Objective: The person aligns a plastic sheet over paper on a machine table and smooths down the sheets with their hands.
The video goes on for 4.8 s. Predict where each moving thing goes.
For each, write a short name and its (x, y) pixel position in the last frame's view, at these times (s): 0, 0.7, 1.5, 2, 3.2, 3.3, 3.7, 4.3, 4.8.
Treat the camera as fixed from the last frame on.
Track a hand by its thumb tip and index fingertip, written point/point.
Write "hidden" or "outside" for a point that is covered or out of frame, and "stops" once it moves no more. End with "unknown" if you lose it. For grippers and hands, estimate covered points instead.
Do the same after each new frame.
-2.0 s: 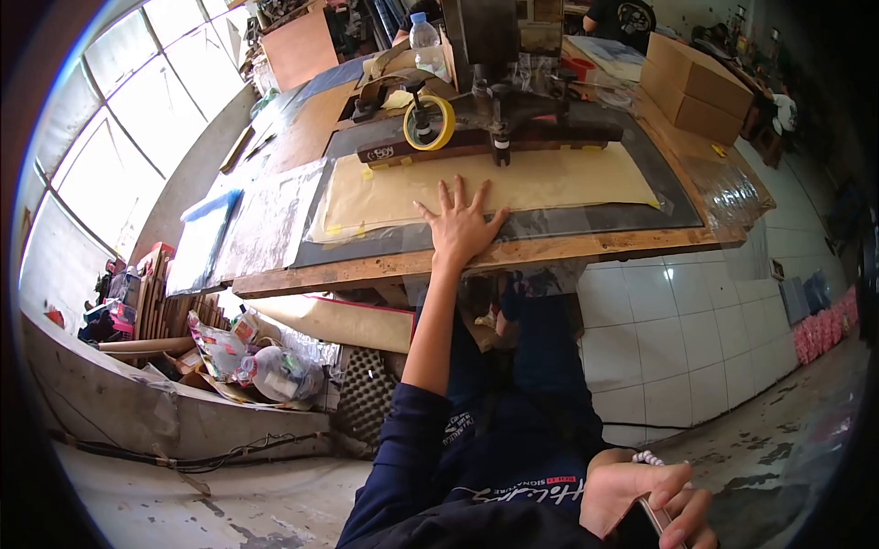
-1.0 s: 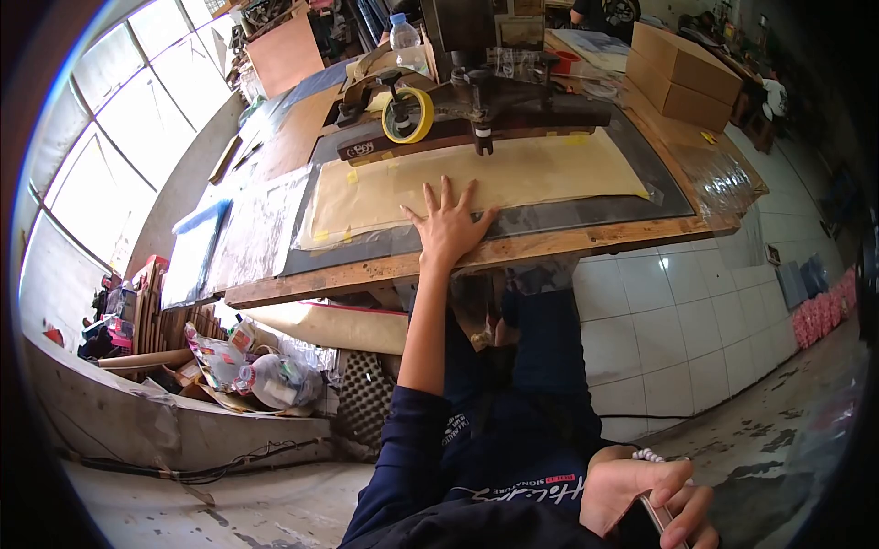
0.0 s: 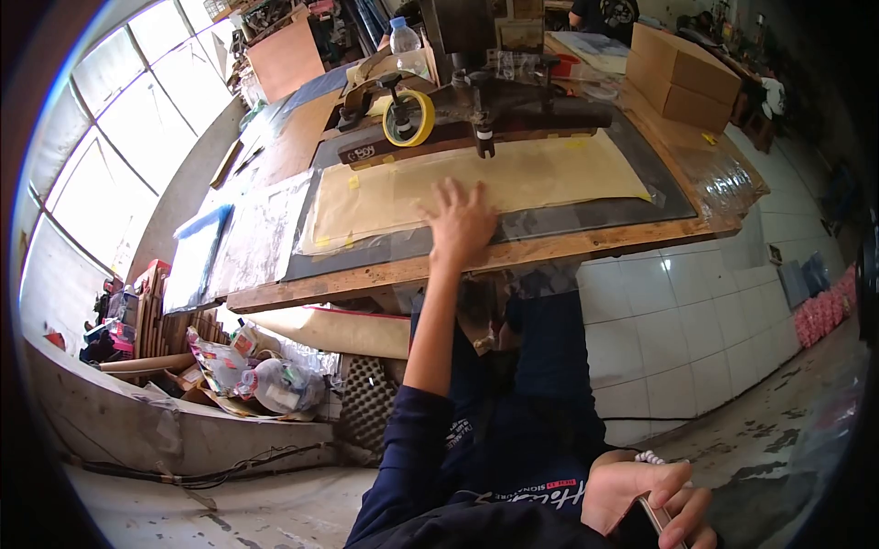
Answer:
left hand: (500, 209)/(480, 184) (539, 204)/(527, 176) unknown
right hand: (672, 541)/outside outside outside outside outside (684, 548)/outside (689, 543)/outside outside outside

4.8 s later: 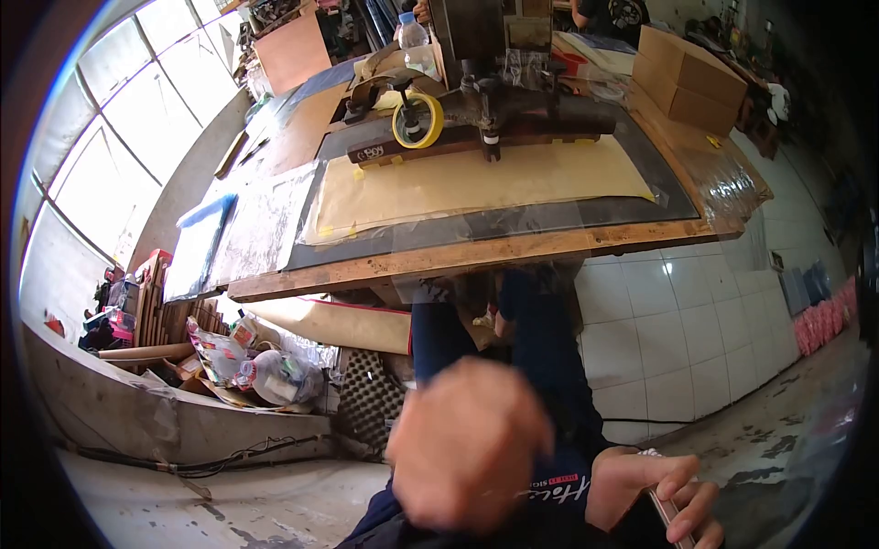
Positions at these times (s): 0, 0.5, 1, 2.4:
left hand: (477, 478)/(483, 483) (495, 219)/(482, 189) unknown
right hand: outside (693, 541)/outside stops

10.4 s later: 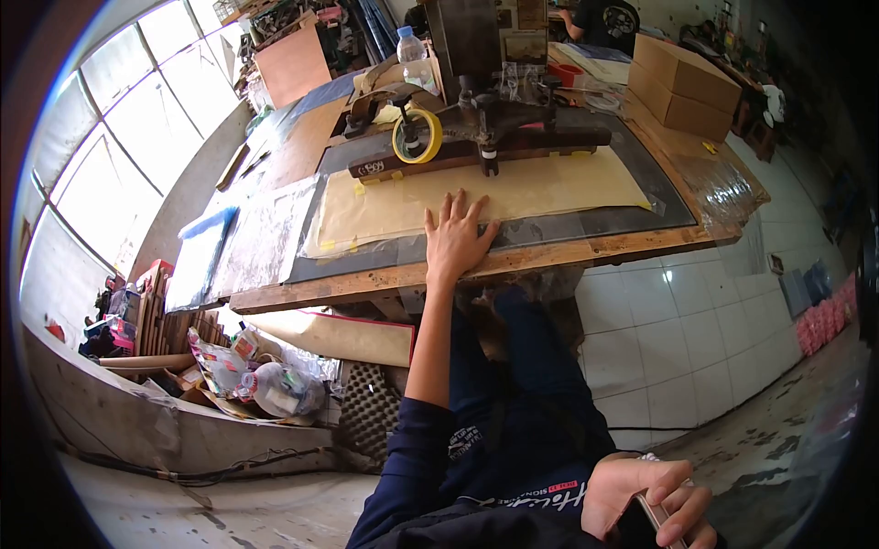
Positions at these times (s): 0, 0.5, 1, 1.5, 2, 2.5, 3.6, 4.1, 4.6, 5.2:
smartphone in a pink case: (641, 524) (645, 518) (649, 510) (649, 508) (654, 508) (647, 499) (697, 483) (696, 480) (694, 478) (689, 484)
right hand: (670, 546)/outside (674, 541)/outside (673, 539)/(680, 547) (672, 544)/(683, 545) (677, 545)/outside outside outside/(712, 547) outside/(715, 544) outside/(713, 546) outside

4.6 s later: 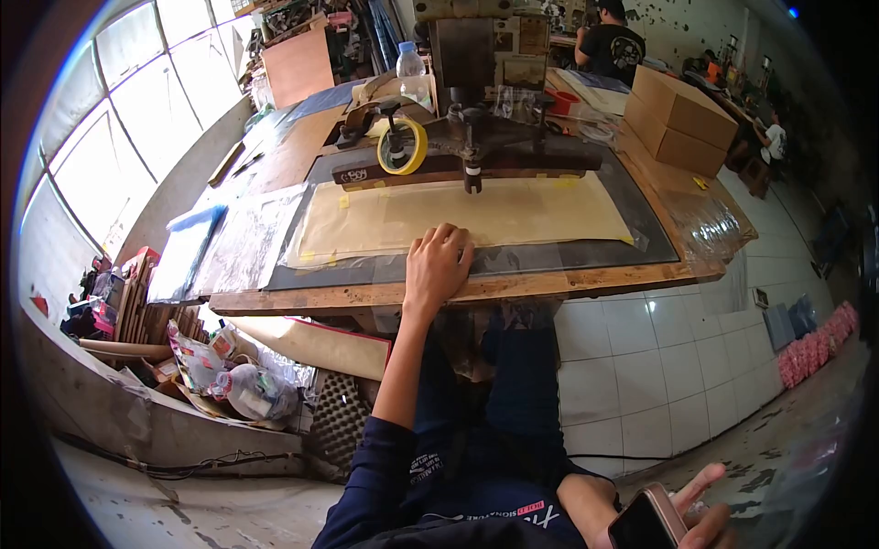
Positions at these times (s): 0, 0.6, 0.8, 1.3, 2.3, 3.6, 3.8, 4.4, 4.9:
smartphone in a pink case: (647, 520) (641, 526) (639, 525) (631, 526) (606, 525) stops

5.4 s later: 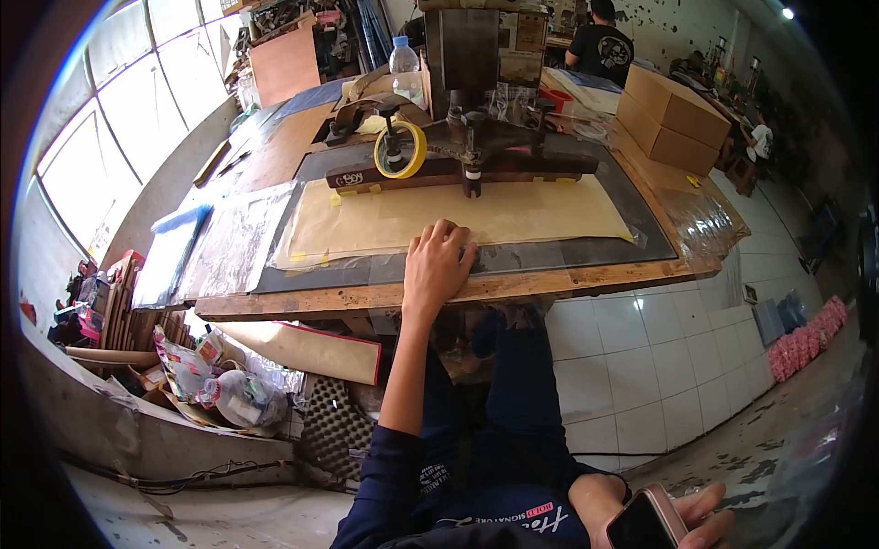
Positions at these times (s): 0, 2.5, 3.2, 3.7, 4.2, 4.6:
right hand: outside outside outside outside (668, 501)/(655, 518) (678, 500)/(656, 527)

